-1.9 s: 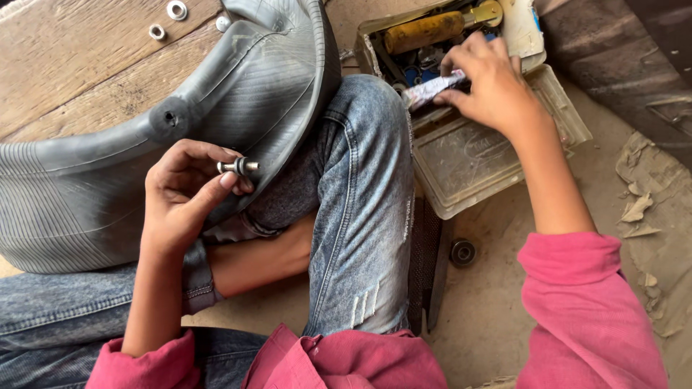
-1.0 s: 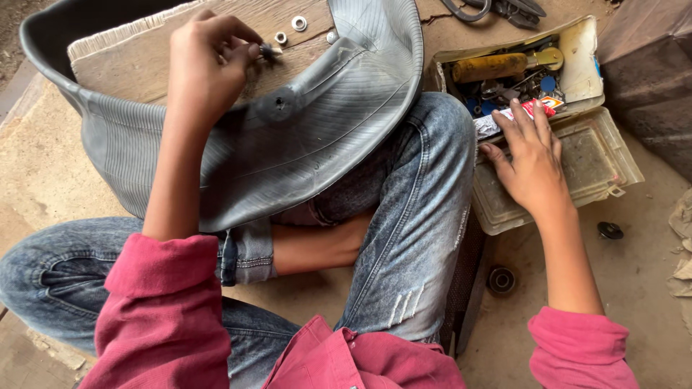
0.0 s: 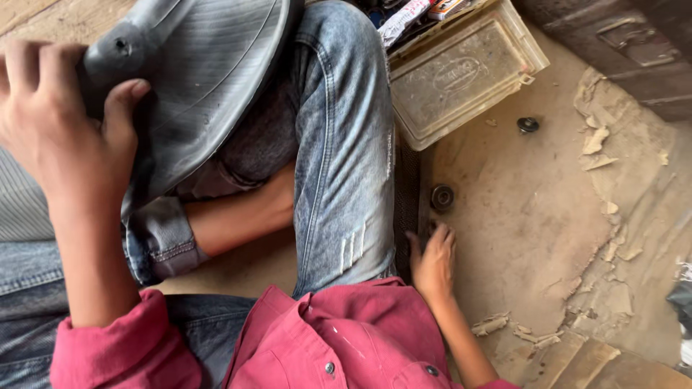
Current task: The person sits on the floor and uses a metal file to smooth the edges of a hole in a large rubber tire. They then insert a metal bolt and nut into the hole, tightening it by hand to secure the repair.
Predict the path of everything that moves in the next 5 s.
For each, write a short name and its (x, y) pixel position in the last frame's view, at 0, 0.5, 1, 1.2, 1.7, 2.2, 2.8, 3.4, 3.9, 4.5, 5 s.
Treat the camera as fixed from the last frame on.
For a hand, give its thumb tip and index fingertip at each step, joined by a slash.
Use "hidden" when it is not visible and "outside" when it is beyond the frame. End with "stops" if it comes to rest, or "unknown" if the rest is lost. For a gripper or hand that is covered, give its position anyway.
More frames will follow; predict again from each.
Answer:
gray rubber inner tube: (162, 97) outside outside outside outside outside outside outside outside outside outside
long metal file: (425, 205) (500, 221) (195, 158) (162, 143) (102, 108) (88, 88) outside (104, 108) (185, 158) (108, 46) (78, 9)
left hand: (133, 109)/(84, 86) (155, 84)/(106, 67) (115, 77)/(78, 45) (116, 81)/(82, 60) (102, 103)/(76, 68) (105, 100)/(85, 74) (119, 106)/(96, 72) (117, 102)/(101, 67) (145, 97)/(138, 71) (159, 106)/(150, 79) (169, 115)/(165, 92)
right hand: (408, 233)/(435, 221) (511, 284)/(484, 292) (310, 242)/(308, 193) (292, 233)/(284, 192) (244, 212)/(235, 162) (243, 194)/(230, 149) (170, 98)/(161, 49) (261, 211)/(253, 174) (297, 232)/(284, 190) (255, 154)/(243, 109) (230, 138)/(220, 96)

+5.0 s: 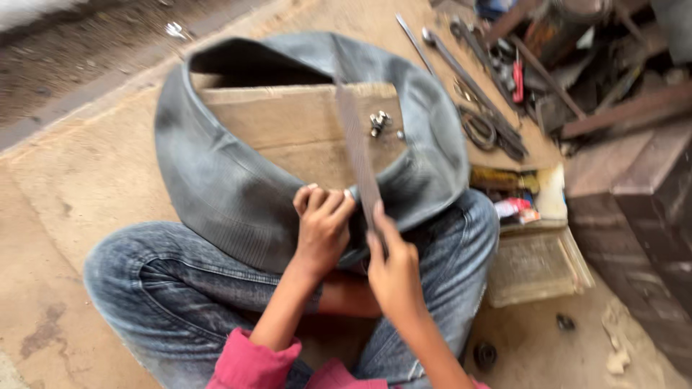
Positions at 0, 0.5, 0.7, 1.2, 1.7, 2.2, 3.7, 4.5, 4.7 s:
long metal file: (359, 157) (363, 143) (378, 244) (376, 240) (365, 210) (361, 179) (358, 134) (357, 142) (383, 231)
left hand: (343, 209)/(353, 198) (343, 214)/(354, 202) (338, 213)/(348, 200) (337, 213)/(347, 203) (339, 214)/(347, 202) (339, 216)/(346, 199) (341, 216)/(344, 204) (342, 206)/(344, 189) (338, 203)/(340, 186)
right hand: (372, 237)/(376, 210) (377, 231)/(382, 204) (392, 320)/(398, 287) (377, 314)/(387, 286) (373, 288)/(381, 262) (376, 266)/(381, 238) (373, 228)/(380, 202) (375, 238)/(379, 210) (397, 311)/(404, 286)

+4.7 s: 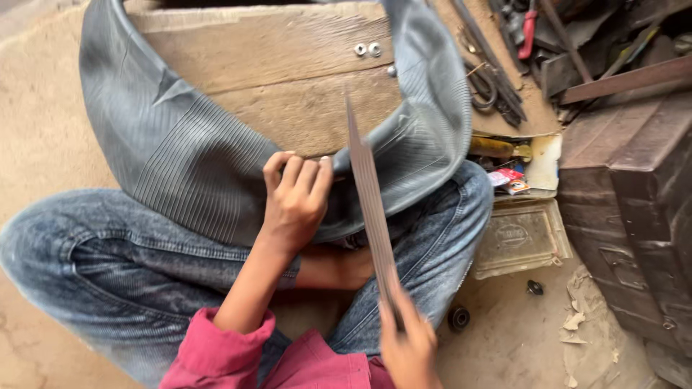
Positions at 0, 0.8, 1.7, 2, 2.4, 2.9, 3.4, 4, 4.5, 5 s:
gray rubber inner tube: (232, 178) (236, 184) (236, 186) (226, 181) (225, 181) (230, 193) (235, 185) (232, 170) (227, 164) (237, 181)
long metal file: (373, 211) (360, 103) (367, 140) (377, 229) (372, 175) (373, 152) (378, 142) (384, 197) (372, 175) (366, 160)
left hand: (326, 178)/(330, 159) (328, 180)/(328, 169) (347, 189)/(331, 183) (341, 190)/(325, 182) (341, 188)/(326, 182) (340, 191)/(326, 186) (345, 189)/(329, 186) (342, 185)/(328, 179) stops
right hand: (382, 297)/(392, 272) (365, 211)/(374, 183) (384, 234)/(399, 194) (388, 323)/(398, 275) (382, 289)/(395, 243) (379, 270)/(393, 223) (390, 246)/(398, 204) (404, 297)/(411, 255) (385, 273)/(395, 232) (390, 261)/(395, 221)

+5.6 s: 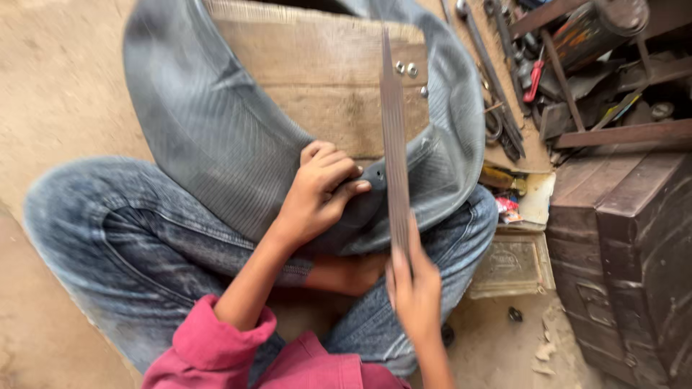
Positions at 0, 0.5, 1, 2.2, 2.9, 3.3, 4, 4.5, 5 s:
long metal file: (395, 151) (416, 133) (407, 226) (377, 216) (378, 113) (375, 130) (382, 132) (387, 104) (353, 90)
left hand: (368, 186)/(355, 179) (379, 209)/(362, 184) (364, 186)/(367, 171) (359, 194)/(351, 178) (361, 191)/(355, 178) (361, 193)/(355, 178) (365, 187)/(353, 171) stops
right hand: (397, 256)/(408, 219) (408, 225)/(421, 188) (411, 325)/(427, 289) (371, 307)/(387, 268) (380, 207)/(398, 167) (381, 226)/(396, 187) (384, 231)/(400, 187) (395, 195)/(401, 159) (384, 174)/(381, 139)

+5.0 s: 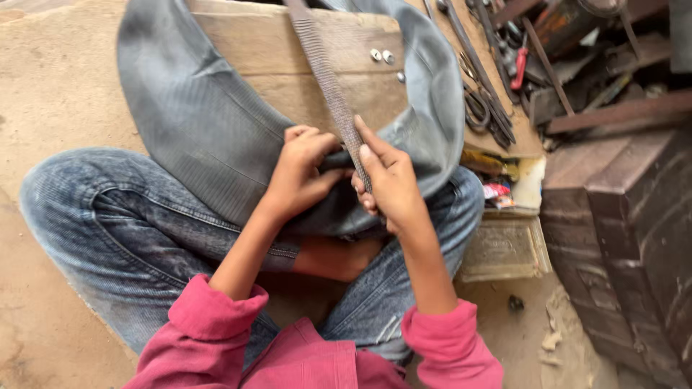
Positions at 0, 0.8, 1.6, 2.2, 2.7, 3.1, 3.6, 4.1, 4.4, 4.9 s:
long metal file: (328, 81) (398, 180) (380, 206) (381, 170) (369, 204) (364, 118) (360, 93) (370, 102) (368, 182) (365, 198)
left hand: (351, 175)/(336, 157) (355, 175)/(336, 158) (352, 171)/(342, 152) (348, 166)/(343, 139) (338, 165)/(341, 144) (345, 166)/(342, 148) (343, 163)/(337, 146) (348, 160)/(336, 146) (348, 160)/(341, 145) (342, 161)/(339, 146)
right hand: (362, 160)/(359, 128) (398, 281)/(409, 241) (368, 302)/(390, 260) (375, 266)/(391, 227) (376, 315)/(387, 282) (371, 220)/(383, 188) (369, 200)/(372, 171) (376, 209)/(384, 180) (383, 278)/(389, 246) (373, 297)/(382, 264)

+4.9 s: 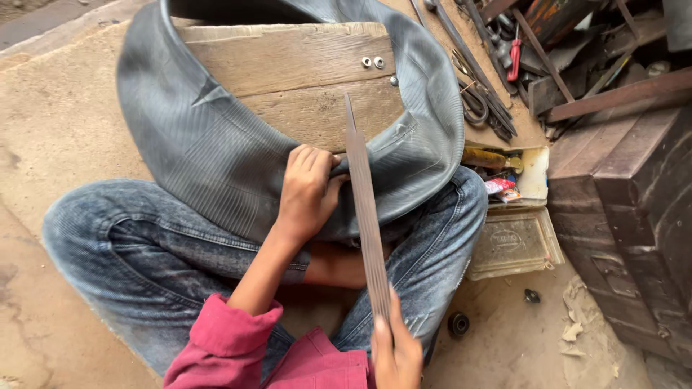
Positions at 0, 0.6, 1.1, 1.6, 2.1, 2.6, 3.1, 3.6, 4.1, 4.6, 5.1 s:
gray rubber inner tube: (254, 175) (258, 177) (256, 177) (255, 176) (257, 180) (234, 171) (240, 170) (244, 174) (244, 177) (243, 179) (244, 173)
long metal file: (367, 216) (357, 181) (360, 206) (368, 233) (382, 195) (411, 159) (353, 150) (351, 141) (352, 121) (362, 116) (370, 126)
left hand: (341, 181)/(336, 168) (339, 183)/(335, 171) (343, 182)/(332, 172) (344, 176)/(332, 172) (357, 185)/(346, 166) (333, 165)/(329, 150) (320, 166)/(330, 153) (318, 163)/(326, 157) (319, 169)/(324, 164) (321, 168)/(325, 165) (327, 171)/(329, 171)
right hand: (380, 316)/(388, 282) (372, 280)/(381, 247) (372, 311)/(383, 277) (376, 326)/(388, 291) (410, 284)/(391, 287) (420, 291)/(406, 293) (367, 244)/(381, 205) (354, 237)/(368, 203) (346, 212)/(365, 175) (353, 208)/(372, 178) (351, 211)/(372, 182)

